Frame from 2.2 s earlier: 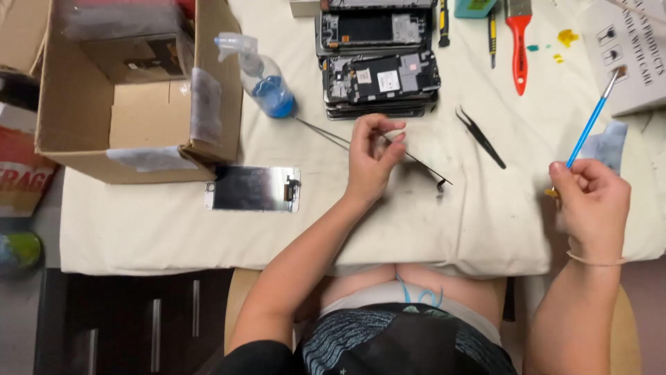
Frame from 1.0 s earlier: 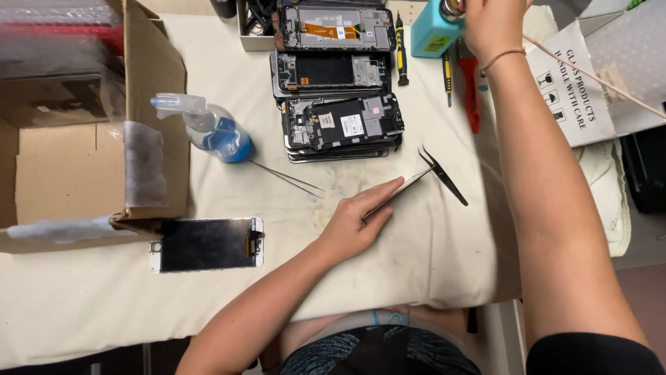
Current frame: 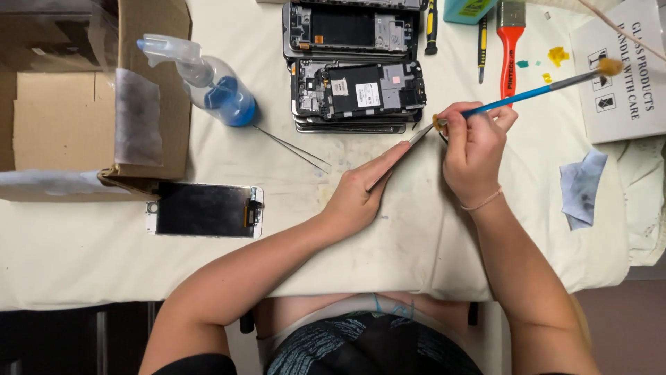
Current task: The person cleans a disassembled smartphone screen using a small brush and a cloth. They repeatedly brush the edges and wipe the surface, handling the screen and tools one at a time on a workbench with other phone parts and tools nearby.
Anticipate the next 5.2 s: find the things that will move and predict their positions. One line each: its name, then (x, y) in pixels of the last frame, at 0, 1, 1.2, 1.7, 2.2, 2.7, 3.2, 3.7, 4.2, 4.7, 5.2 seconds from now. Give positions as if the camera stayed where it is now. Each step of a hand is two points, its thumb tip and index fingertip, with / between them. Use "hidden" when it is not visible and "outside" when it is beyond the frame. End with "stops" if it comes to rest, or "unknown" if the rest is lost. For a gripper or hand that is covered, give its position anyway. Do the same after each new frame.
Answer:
thin phone screen panel with flex cable: (402, 156) (401, 150) (401, 153) (402, 151) (401, 151) (401, 150) (404, 147) stops
small blue-handled brush: (526, 96) (489, 117) (532, 135) (490, 127) (480, 128) (474, 139) (456, 163) (456, 174) (448, 187) (435, 179) (429, 176)
right hand: (452, 110)/(441, 123) (430, 126)/(428, 136) (451, 114)/(439, 119) (424, 128)/(417, 137) (414, 138)/(409, 146) (406, 144)/(406, 149) (388, 162)/(389, 161) (386, 170)/(383, 169) (380, 182)/(374, 180) (382, 176)/(383, 175) (380, 177)/(379, 176)

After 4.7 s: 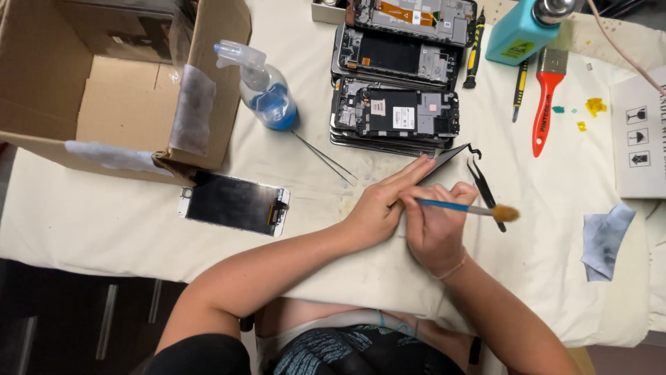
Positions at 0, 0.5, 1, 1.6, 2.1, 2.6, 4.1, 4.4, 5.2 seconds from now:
small blue-handled brush: (455, 206) (449, 203) (457, 205) (480, 181) (479, 204) (516, 168) (548, 143) (543, 146) (521, 179)
right hand: (403, 196)/(404, 194) (401, 196)/(400, 195) (404, 192)/(404, 189) (423, 179)/(419, 181) (414, 187)/(413, 187) (443, 166)/(437, 172) (471, 147)/(459, 157) (473, 147)/(460, 156) (449, 169)/(439, 175)

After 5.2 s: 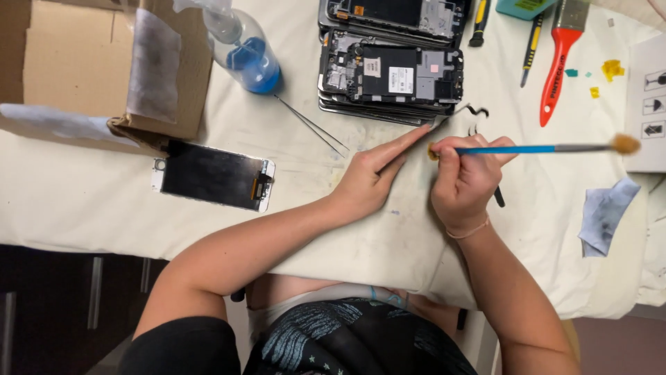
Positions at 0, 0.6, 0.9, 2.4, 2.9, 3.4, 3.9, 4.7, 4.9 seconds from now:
thin phone screen panel with flex cable: (418, 140) (421, 141) (427, 144) (430, 140) (432, 141) (431, 139) (427, 145) (428, 139) (429, 139)
small blue-handled brush: (531, 150) (464, 149) (533, 147) (445, 189) (444, 197) (500, 155) (551, 122) (581, 75) (605, 91)
left hand: (407, 158)/(433, 135) (405, 157)/(429, 134) (400, 160)/(433, 140) (407, 175)/(431, 136) (412, 161)/(435, 138) (418, 169)/(433, 140) (411, 162)/(435, 136) stops
right hand: (450, 140)/(439, 146) (423, 142)/(420, 151) (447, 133)/(437, 140) (382, 181)/(383, 176) (386, 179)/(390, 178) (422, 145)/(421, 146) (464, 118)/(454, 126) (493, 88)/(473, 103) (511, 92)/(486, 103)

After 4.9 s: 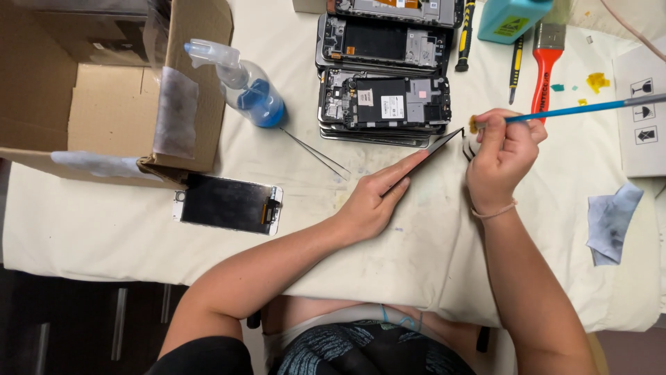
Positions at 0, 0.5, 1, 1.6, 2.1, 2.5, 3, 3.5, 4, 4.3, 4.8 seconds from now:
thin phone screen panel with flex cable: (423, 159) (419, 160) (419, 155) (424, 163) (429, 177) (432, 184) (419, 186) (444, 165) (432, 167) (453, 158) (451, 157)
small blue-handled brush: (574, 109) (520, 128) (450, 169) (492, 176) (569, 179) stops
stained pale blue cloth: (612, 223) (612, 223) (612, 223) (612, 223) (608, 209) (522, 169) (453, 147) (407, 191) (415, 174) (418, 184) (416, 179)
left hand: (405, 178)/(426, 153) (404, 177)/(426, 152) (401, 173)/(421, 150) (405, 182)/(427, 157) (412, 194)/(432, 167) (416, 200)/(430, 165) (412, 191)/(432, 172) (412, 194)/(426, 181) (409, 191)/(425, 166) stops
right hand: (496, 113)/(475, 124) (450, 132)/(439, 141) (409, 169)/(410, 171) (429, 197)/(434, 214) (620, 221)/(614, 217) (533, 176)/(536, 182) (442, 193)/(443, 154) (401, 246)/(386, 205) (412, 228)/(400, 181) (416, 238)/(396, 199) (410, 236)/(396, 191)

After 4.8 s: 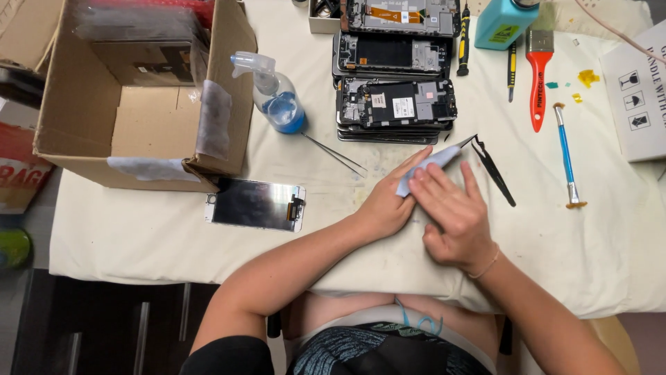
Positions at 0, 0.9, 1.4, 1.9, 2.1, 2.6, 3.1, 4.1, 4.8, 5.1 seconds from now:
thin phone screen panel with flex cable: (457, 148) (433, 166) (453, 150) (438, 163) (434, 171) (458, 145) (424, 181) (408, 194) (424, 179) (416, 183)
small blue-handled brush: (567, 155) (567, 155) (567, 155) (567, 155) (567, 155) (567, 155) (567, 155) (567, 155) (561, 151) (600, 145)
stained pale blue cloth: (427, 168) (463, 141) (421, 173) (463, 147) (467, 138) (426, 176) (439, 186) (464, 219) (613, 196) (613, 196)
left hand: (421, 182)/(434, 156) (424, 180)/(440, 154) (421, 187)/(430, 153) (424, 182)/(444, 155) (425, 184)/(443, 157) (416, 185)/(425, 148) (433, 199)/(391, 130) (436, 234)/(421, 150) (439, 218)/(438, 143) (432, 215)/(439, 146)
right hand: (425, 222)/(409, 181) (467, 179)/(454, 133) (422, 224)/(400, 189) (475, 175)/(473, 124) (466, 179)/(463, 131) (416, 201)/(402, 191) (451, 180)/(454, 182) (496, 201)/(498, 204) (551, 160)/(568, 154) (594, 133)/(593, 143)

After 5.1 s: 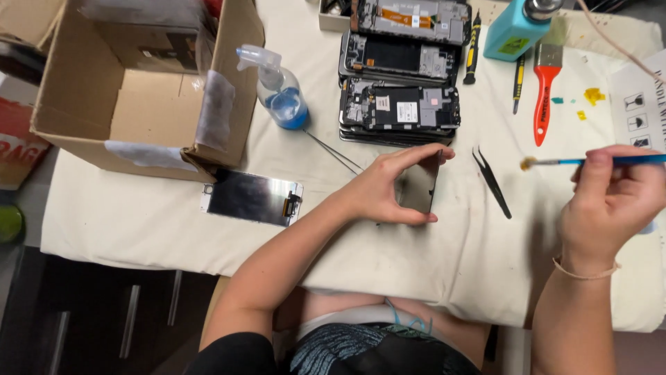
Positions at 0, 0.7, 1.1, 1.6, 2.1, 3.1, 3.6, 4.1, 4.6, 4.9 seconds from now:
thin phone screen panel with flex cable: (419, 185) (426, 175) (404, 173) (406, 180) (412, 172) (417, 167) (417, 169) (414, 170) (415, 168) (410, 178)
small blue-handled brush: (609, 160) (552, 114) (518, 129) (524, 140) (505, 176) (497, 199) (493, 207) (507, 177) (507, 173) (521, 153)
left hand: (433, 218)/(446, 150) (416, 207)/(448, 139) (403, 193)/(431, 131) (421, 188)/(434, 139) (417, 186)/(435, 141) (425, 180)/(435, 136) (421, 184)/(435, 140) (417, 185)/(436, 140) (414, 184)/(434, 138) (418, 180)/(437, 137)
right hand: (603, 148)/(601, 157) (477, 125)/(475, 138) (447, 135)/(452, 143) (451, 140)/(440, 151) (434, 171)/(424, 179) (429, 197)/(416, 196) (420, 203)/(414, 197) (432, 181)/(425, 181) (428, 176)/(427, 180) (442, 157)/(435, 168)

